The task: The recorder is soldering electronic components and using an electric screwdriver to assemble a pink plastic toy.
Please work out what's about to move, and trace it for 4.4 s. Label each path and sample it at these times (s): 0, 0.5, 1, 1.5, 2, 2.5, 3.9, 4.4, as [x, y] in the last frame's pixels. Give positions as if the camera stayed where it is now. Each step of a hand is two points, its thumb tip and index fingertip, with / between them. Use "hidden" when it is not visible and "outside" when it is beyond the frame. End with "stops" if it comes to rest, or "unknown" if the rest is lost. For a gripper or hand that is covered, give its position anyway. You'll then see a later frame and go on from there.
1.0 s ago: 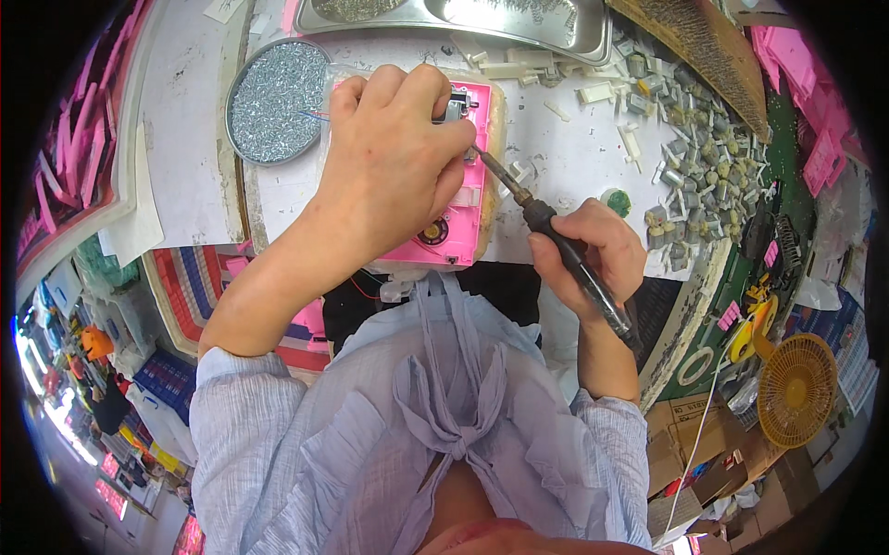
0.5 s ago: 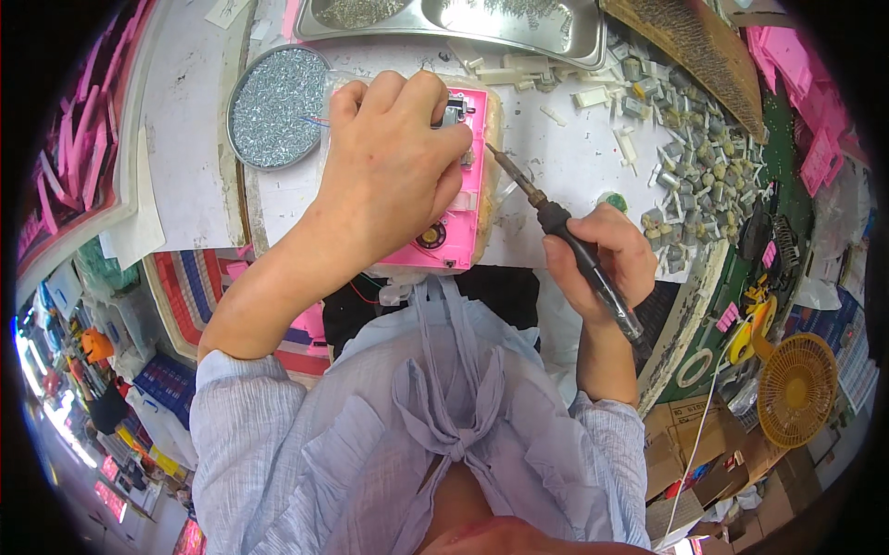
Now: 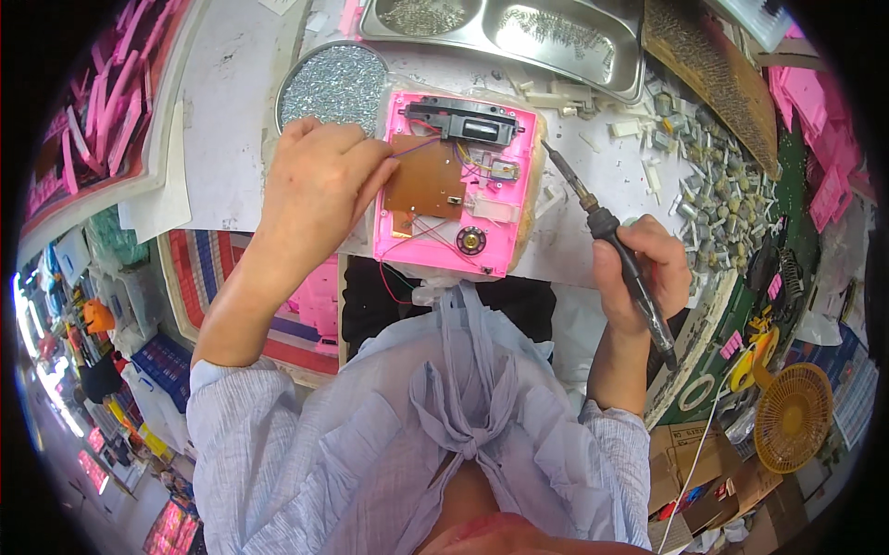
black soldering iron: [611, 241] [606, 230] [545, 130] [521, 118] [510, 163] [577, 221] [545, 228] [545, 227]
thin red and blue wire leads: [415, 146] [418, 126] [450, 121] [454, 127] [466, 143] [452, 150] stops
left hand: [379, 169]/[383, 137] [392, 138]/[386, 118] [451, 136]/[454, 130] [448, 140]/[450, 133] [453, 153]/[444, 150] stops
right hand: [586, 240]/[626, 231] [579, 231]/[622, 217] [498, 158]/[519, 92] [463, 133]/[483, 63] [479, 187]/[491, 146] [555, 220]/[585, 192] [527, 227]/[536, 204] [528, 227]/[537, 205]

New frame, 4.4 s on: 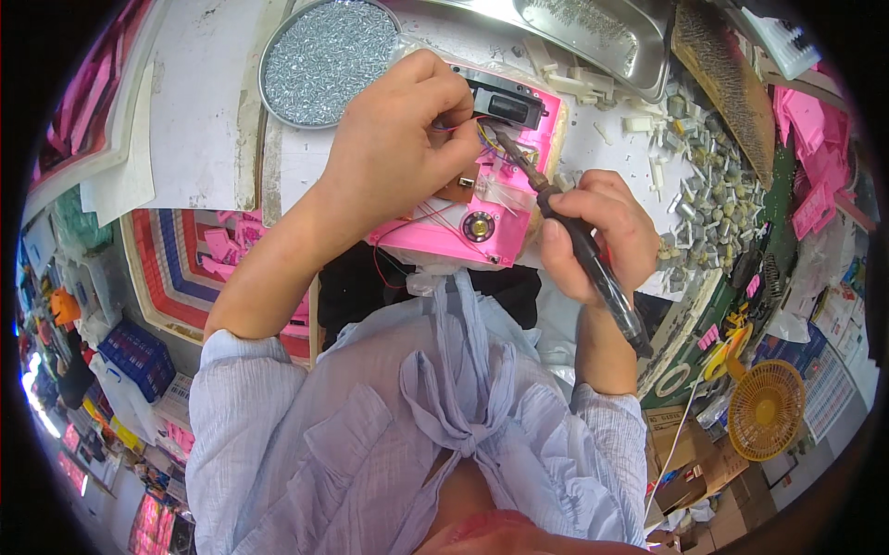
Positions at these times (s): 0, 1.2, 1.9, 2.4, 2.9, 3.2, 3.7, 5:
black soldering iron: [567, 221] [570, 221] [570, 217] [568, 213] [596, 236] [614, 244] [654, 250] [578, 276]
thin red and blue wire leads: [461, 123] [462, 123] [463, 123] [464, 123] [466, 122] [465, 123] [446, 107] [446, 107]
left hand: [468, 128]/[457, 118] [466, 128]/[458, 118] [465, 124]/[457, 119] [467, 128]/[457, 121] [464, 127]/[454, 122] [465, 126]/[454, 117] [486, 189]/[495, 176] [476, 203]/[478, 191]
right hand: [546, 217]/[563, 197] [547, 208]/[565, 193] [547, 210]/[564, 188] [544, 207]/[561, 183] [575, 228]/[597, 210] [597, 234]/[620, 220] [625, 250]/[657, 230] [554, 272]/[555, 251]

